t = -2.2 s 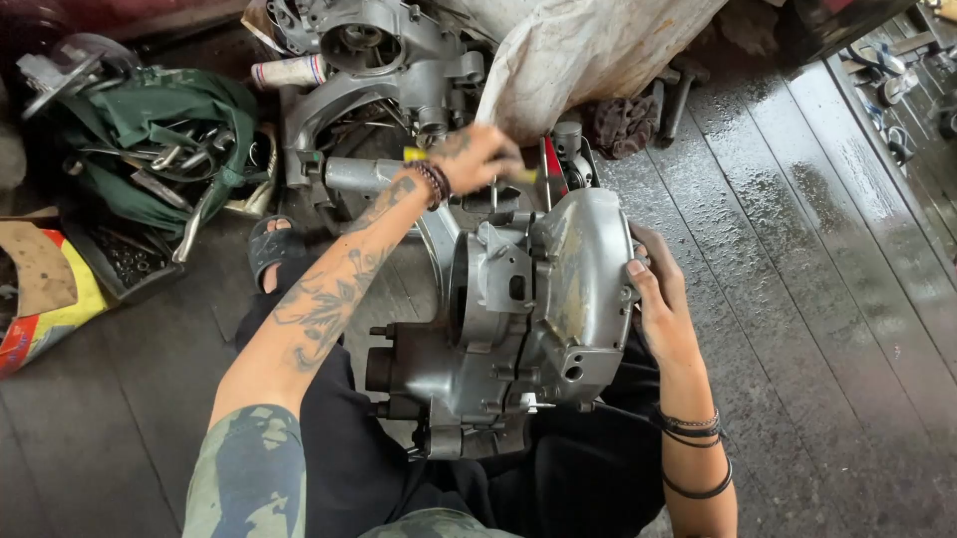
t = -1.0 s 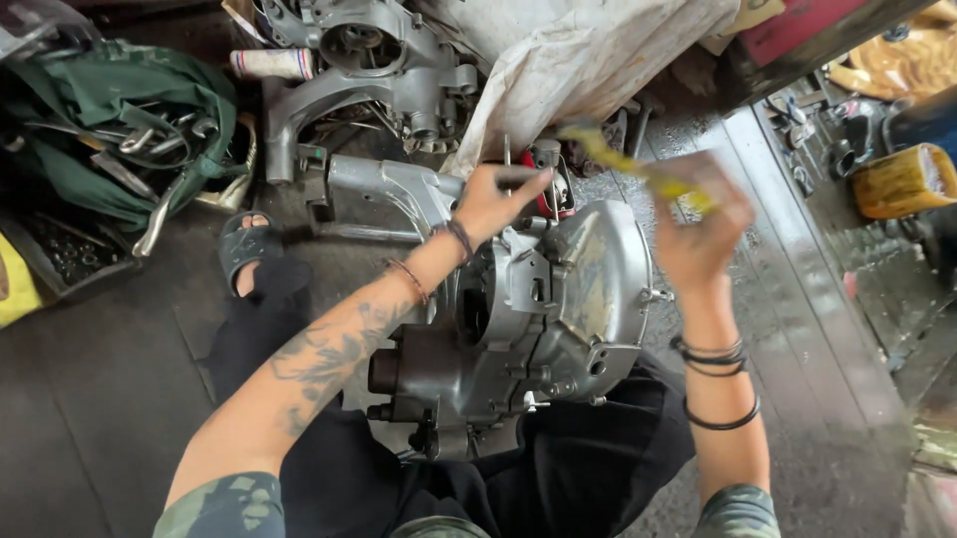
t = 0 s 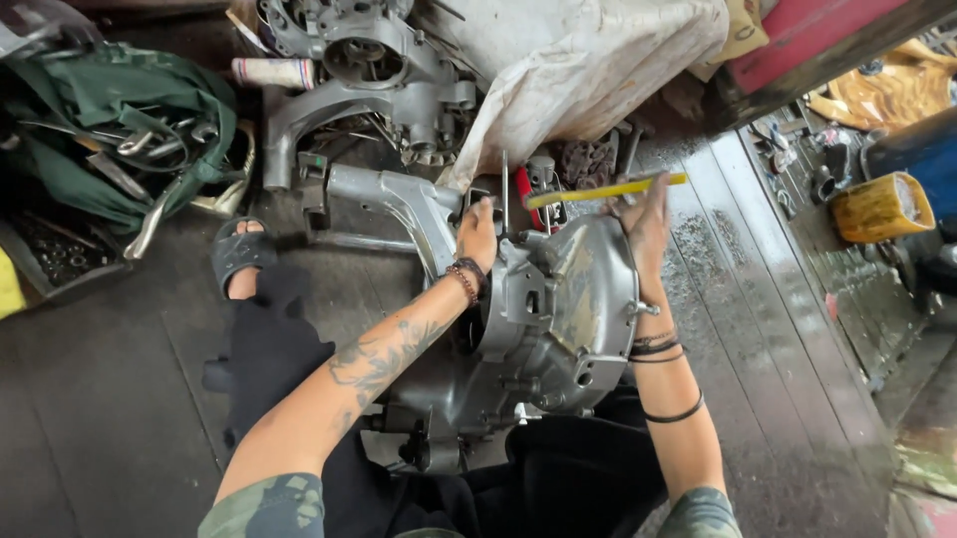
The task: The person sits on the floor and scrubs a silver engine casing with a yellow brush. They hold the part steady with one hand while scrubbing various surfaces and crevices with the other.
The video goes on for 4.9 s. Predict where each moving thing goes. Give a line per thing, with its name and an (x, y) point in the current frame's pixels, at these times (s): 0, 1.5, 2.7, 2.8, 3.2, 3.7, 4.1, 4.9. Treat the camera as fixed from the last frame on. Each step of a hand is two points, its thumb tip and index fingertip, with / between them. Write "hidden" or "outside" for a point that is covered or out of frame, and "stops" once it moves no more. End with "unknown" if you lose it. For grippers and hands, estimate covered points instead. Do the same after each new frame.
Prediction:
yellow wire brush: (607, 190) (699, 258) (702, 263) (698, 258) (690, 235) (692, 239) (723, 237) (726, 277)
left hand: (487, 197)/(482, 204) (559, 194)/(568, 236) (590, 235)/(594, 211) (602, 251)/(609, 203) (610, 321)/(636, 228) (609, 317)/(631, 225) (607, 317)/(630, 226) (626, 305)/(632, 227)
right hand: (667, 178)/(647, 166) (726, 237)/(722, 237) (744, 243)/(737, 246) (741, 245)/(734, 247) (727, 199)/(710, 206) (726, 201)/(709, 207) (761, 215)/(750, 213) (770, 258)/(757, 255)

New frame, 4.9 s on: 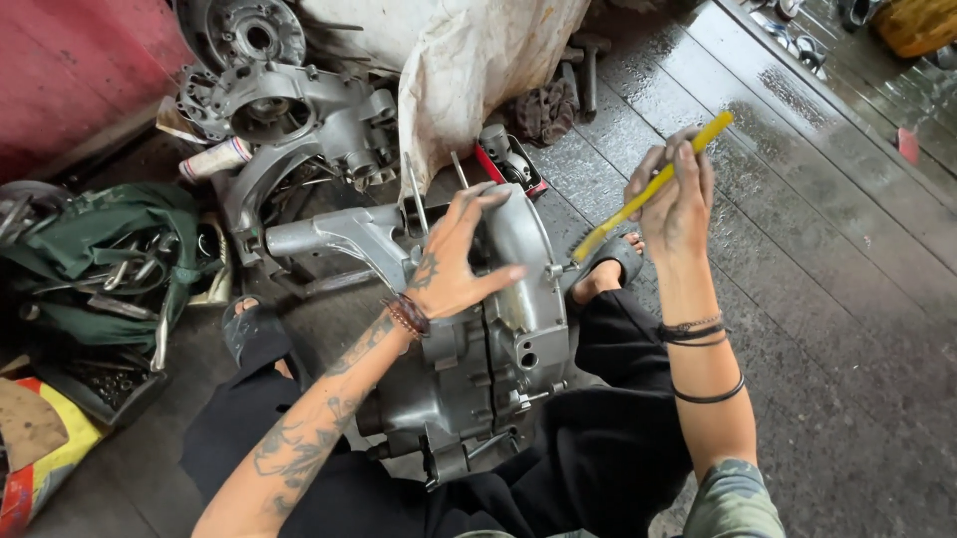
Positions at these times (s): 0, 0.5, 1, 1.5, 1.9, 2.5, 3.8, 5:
yellow wire brush: (652, 187) (615, 177) (612, 177) (634, 213) (612, 225) (620, 204) (607, 189) (667, 321)
left hand: (527, 276)/(508, 190) (550, 271)/(504, 191) stops
right hand: (687, 146)/(675, 148) (638, 125)/(613, 132) (635, 131)/(604, 139) (646, 213)/(605, 213) (624, 225)/(589, 222) (643, 189)/(607, 195) (623, 175)/(584, 180) (676, 338)/(660, 294)

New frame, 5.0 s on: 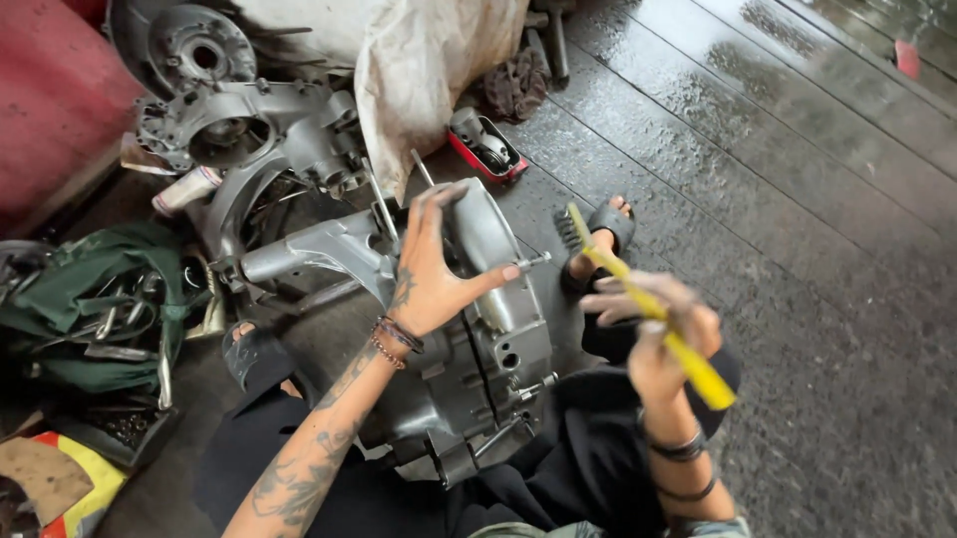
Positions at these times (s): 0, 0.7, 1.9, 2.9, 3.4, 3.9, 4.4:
yellow wire brush: (646, 303) (600, 349) (565, 315) (565, 333) (569, 331) (556, 321) (559, 333)
left hand: (521, 271)/(466, 186) (524, 270)/(469, 188) (519, 274)/(464, 189) (505, 272)/(523, 220) stops
right hand: (656, 321)/(638, 273) (624, 425)/(590, 314) (575, 337)/(561, 300) (577, 366)/(565, 330) (569, 347)/(572, 318) (560, 339)/(556, 314) (560, 352)/(560, 330)

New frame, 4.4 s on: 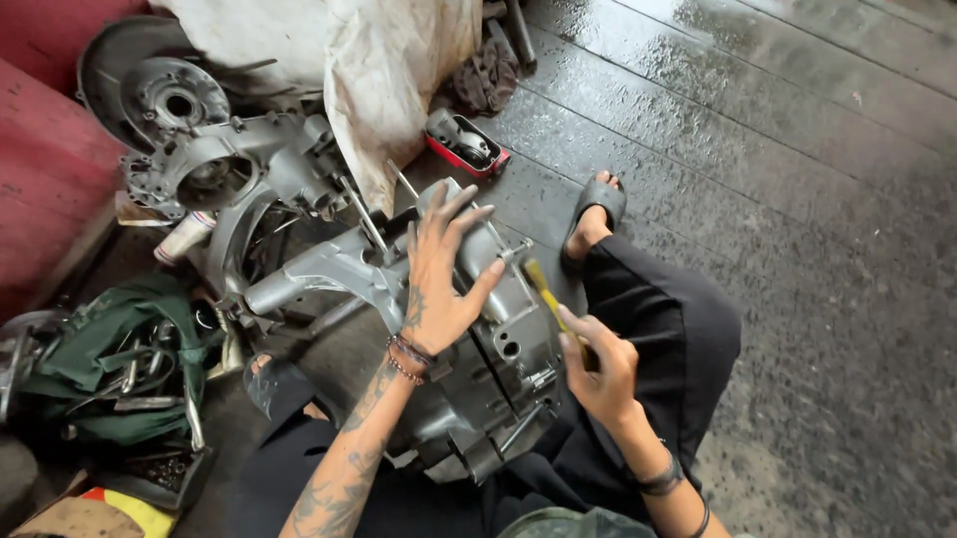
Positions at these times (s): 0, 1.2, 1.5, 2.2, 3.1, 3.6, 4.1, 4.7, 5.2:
yellow wire brush: (558, 314) (576, 314) (572, 224) (552, 207) (560, 212) (597, 291) (613, 269) (569, 217) (576, 213)
left hand: (506, 262)/(494, 208) (500, 259)/(501, 213) (507, 261)/(499, 212) (507, 262)/(499, 211) (528, 286)/(502, 214) (502, 264)/(508, 235) (509, 265)/(508, 234) (509, 254)/(508, 227) (507, 256)/(507, 225)
right hand: (562, 332)/(559, 311) (585, 330)/(585, 305) (549, 227)/(554, 252) (526, 229)/(535, 250) (532, 237)/(529, 239) (584, 286)/(580, 292) (546, 280)/(595, 279) (532, 228)/(540, 244) (543, 244)/(546, 225)

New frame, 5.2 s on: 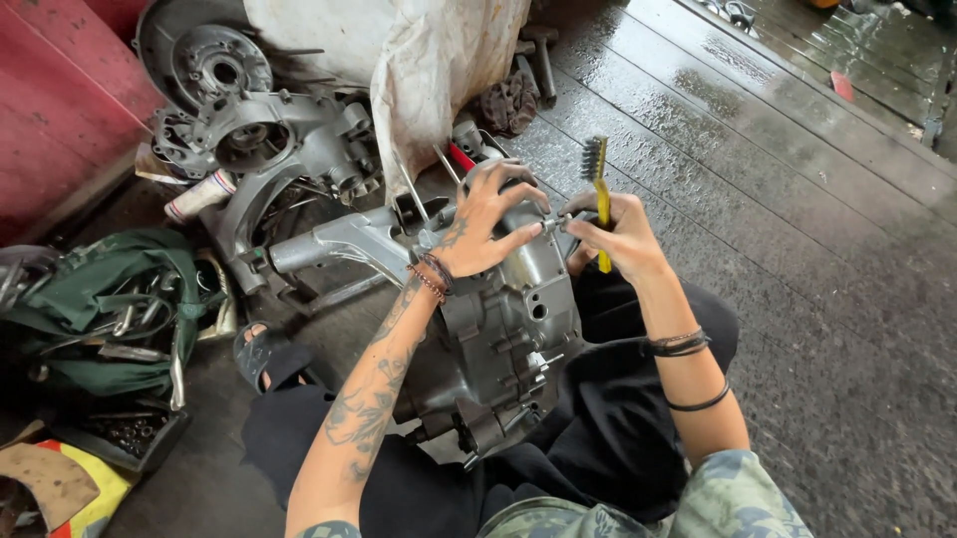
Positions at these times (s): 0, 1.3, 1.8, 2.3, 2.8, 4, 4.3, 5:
yellow wire brush: (601, 205) (594, 210) (580, 221) (587, 222) (593, 218) (573, 225) (573, 227) (621, 279)
right hand: (568, 227)/(571, 213) (561, 215)/(571, 232) (561, 218)/(570, 245) (561, 216)/(573, 246) (561, 233)/(559, 229) (559, 228)/(560, 240) (562, 228)/(554, 236) (618, 274)/(615, 269)

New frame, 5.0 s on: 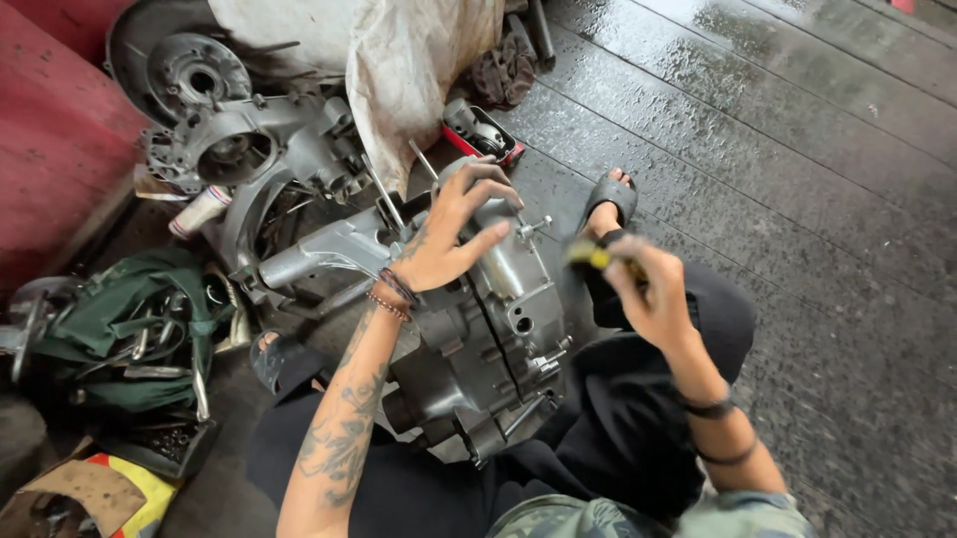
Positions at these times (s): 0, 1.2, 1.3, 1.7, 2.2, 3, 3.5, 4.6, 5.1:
yellow wire brush: (613, 265) (612, 271) (612, 253) (591, 257) (628, 236) (633, 249) (622, 304) (656, 319) (554, 344)
left hand: (509, 227)/(517, 203) (499, 215)/(518, 213) (498, 216)/(517, 213) (492, 210)/(519, 203) (498, 212)/(523, 203) (500, 209)/(526, 202) (514, 217)/(521, 193) (446, 319)/(416, 252) (443, 311)/(414, 246)
right hand: (609, 260)/(606, 253) (550, 282)/(588, 280) (548, 271)/(583, 251) (532, 276)/(567, 269) (574, 244)/(609, 243) (577, 255)/(617, 249) (584, 313)/(604, 308) (611, 307)/(630, 309) (550, 339)/(548, 331)

